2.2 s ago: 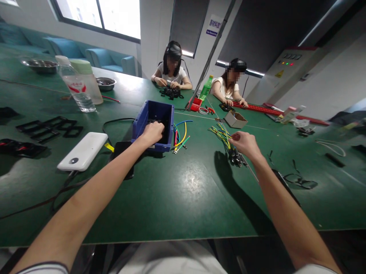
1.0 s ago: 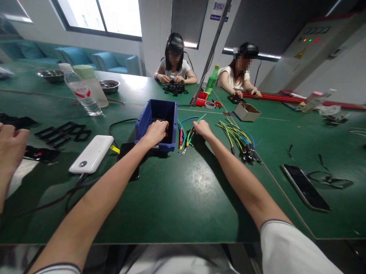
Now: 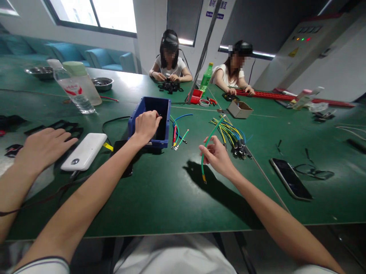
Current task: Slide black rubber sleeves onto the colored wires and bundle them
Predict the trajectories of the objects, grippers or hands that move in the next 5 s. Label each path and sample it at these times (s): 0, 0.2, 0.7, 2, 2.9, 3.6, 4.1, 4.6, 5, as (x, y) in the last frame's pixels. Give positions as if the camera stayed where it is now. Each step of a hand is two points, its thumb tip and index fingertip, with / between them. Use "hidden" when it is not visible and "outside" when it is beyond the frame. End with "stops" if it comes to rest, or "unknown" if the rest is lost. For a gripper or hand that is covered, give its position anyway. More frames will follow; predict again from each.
long yellow-green wire: (206, 145) (212, 144) (221, 143) (231, 147) (226, 146) (219, 147) (218, 148) (226, 149) (215, 148)
black rubber sleeve: (160, 115) (163, 113) (178, 158) (178, 155) (179, 158) stops
left hand: (162, 117)/(158, 118) (164, 115)/(160, 117) (181, 159)/(179, 159) (180, 158)/(178, 155) (180, 161)/(179, 157) (182, 162)/(180, 159) (182, 162)/(180, 158) (180, 163)/(182, 162) (183, 162)/(181, 161)
right hand: (200, 148)/(204, 144) (208, 143)/(210, 142) (207, 147)/(209, 147) (209, 148)/(214, 149) (207, 149)/(212, 152) (205, 149)/(209, 151) (205, 149)/(210, 152) (203, 152)/(208, 155) (203, 152)/(208, 152)

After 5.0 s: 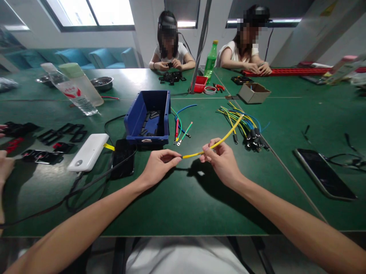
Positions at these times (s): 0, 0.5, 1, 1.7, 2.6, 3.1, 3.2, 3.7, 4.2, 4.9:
long yellow-green wire: (219, 143) (219, 149) (213, 152) (222, 156) (221, 159) (218, 160) (218, 158) (241, 157) (236, 152) (240, 158)
black rubber sleeve: (180, 158) (180, 160) (180, 161) (184, 164) (185, 166) (185, 165) (185, 165) (182, 161) (181, 160) (182, 164)
left hand: (182, 160)/(182, 159) (181, 164)/(182, 160) (179, 169)/(183, 164) (185, 167)/(185, 163) (184, 171)/(189, 165) (186, 170)/(188, 165) (186, 171)/(189, 165) (185, 165)/(186, 161) (184, 163)/(186, 160) (187, 169)/(188, 163)
right hand: (204, 148)/(211, 147) (206, 149)/(212, 147) (204, 150)/(210, 150) (194, 165)/(201, 160) (193, 165)/(200, 163) (191, 167)/(197, 165) (191, 168)/(197, 165) (202, 152)/(204, 153) (197, 155)/(205, 157) (193, 158)/(199, 159)

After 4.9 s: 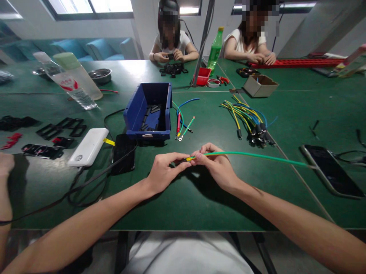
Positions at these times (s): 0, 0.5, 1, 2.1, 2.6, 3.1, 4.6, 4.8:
long yellow-green wire: (246, 155) (257, 153) (242, 149) (239, 148) (231, 148) (236, 148) (232, 147) (230, 146)
left hand: (189, 165)/(190, 159) (185, 165)/(189, 160) (186, 168)/(191, 165) (187, 169)/(190, 167) (187, 163)/(186, 158) (189, 168)/(191, 165) stops
right hand: (196, 154)/(202, 155) (198, 156)/(202, 155) (192, 163)/(202, 161) (191, 165)/(202, 164) (194, 161)/(200, 160) (193, 162)/(201, 165) (190, 162)/(187, 154) (188, 163)/(189, 159)

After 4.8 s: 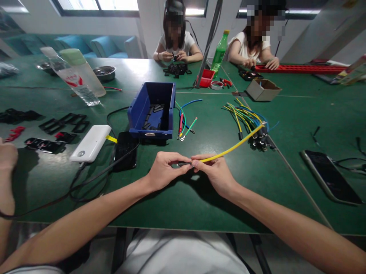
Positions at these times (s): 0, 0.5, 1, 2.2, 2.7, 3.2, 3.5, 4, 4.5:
long yellow-green wire: (233, 148) (232, 145) (229, 147) (222, 133) (248, 118) (299, 101) (266, 110) (236, 114) hidden
black rubber sleeve: (188, 163) (189, 163) (186, 161) (195, 156) (223, 147) (275, 136) (268, 138) hidden hidden
left hand: (192, 166)/(193, 164) (191, 167)/(194, 163) (191, 164)/(191, 161) (192, 165)/(193, 157) (164, 111)/(160, 113) (163, 119)/(165, 117) (162, 119)/(166, 119) (159, 128)/(165, 127) (156, 120)/(161, 115)
right hand: (191, 163)/(191, 159) (193, 162)/(195, 156) (195, 157)/(204, 159) (213, 138)/(213, 132) (238, 123)/(239, 114) (283, 112)/(297, 100) (265, 120)/(268, 112) (233, 124)/(235, 119) (191, 136)/(184, 135)

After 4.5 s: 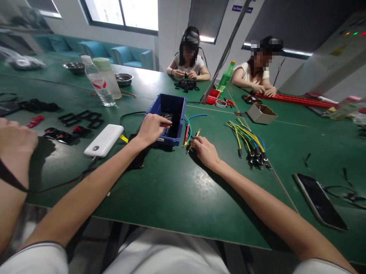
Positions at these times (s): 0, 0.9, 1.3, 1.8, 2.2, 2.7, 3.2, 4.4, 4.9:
short yellow-green wire: (194, 140) (202, 164) stops
black rubber sleeve: (170, 123) (182, 155) (184, 157) (185, 159) (184, 160) (184, 158) (186, 159) (190, 160) (190, 161)
left hand: (168, 127)/(174, 124) (184, 157)/(185, 154) (185, 159)/(185, 157) (187, 161)/(188, 159) (186, 163)/(189, 162) (185, 161)/(187, 158) (187, 163)/(189, 156) (187, 162)/(188, 159) (188, 164)/(188, 160)
right hand: (196, 146)/(190, 144) (207, 167)/(199, 163) (206, 165)/(198, 160) (205, 166)/(197, 161) (202, 167)/(195, 161) (201, 163)/(200, 164) (201, 164)/(200, 165) (200, 164)/(198, 165) (199, 164)/(197, 164)

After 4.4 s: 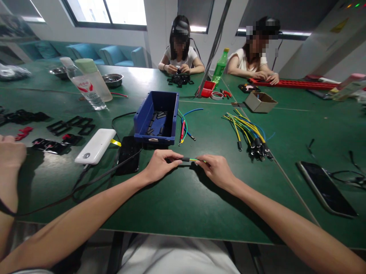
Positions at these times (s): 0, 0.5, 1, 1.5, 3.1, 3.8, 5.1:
short yellow-green wire: (196, 161) (197, 161) (203, 153) (206, 155) hidden hidden hidden
short red wire: (182, 131) (182, 131) (182, 131) (182, 131) (182, 131) (182, 131) (195, 119)
left hand: (182, 162)/(184, 158) (184, 164)/(184, 159) (187, 163)/(184, 156) (189, 165)/(188, 160) (163, 125)/(165, 124) (161, 126)/(167, 125) (170, 140)/(168, 134)
right hand: (197, 162)/(196, 163) (196, 163)/(194, 162) (198, 157)/(198, 149) (194, 158)/(195, 157) unknown

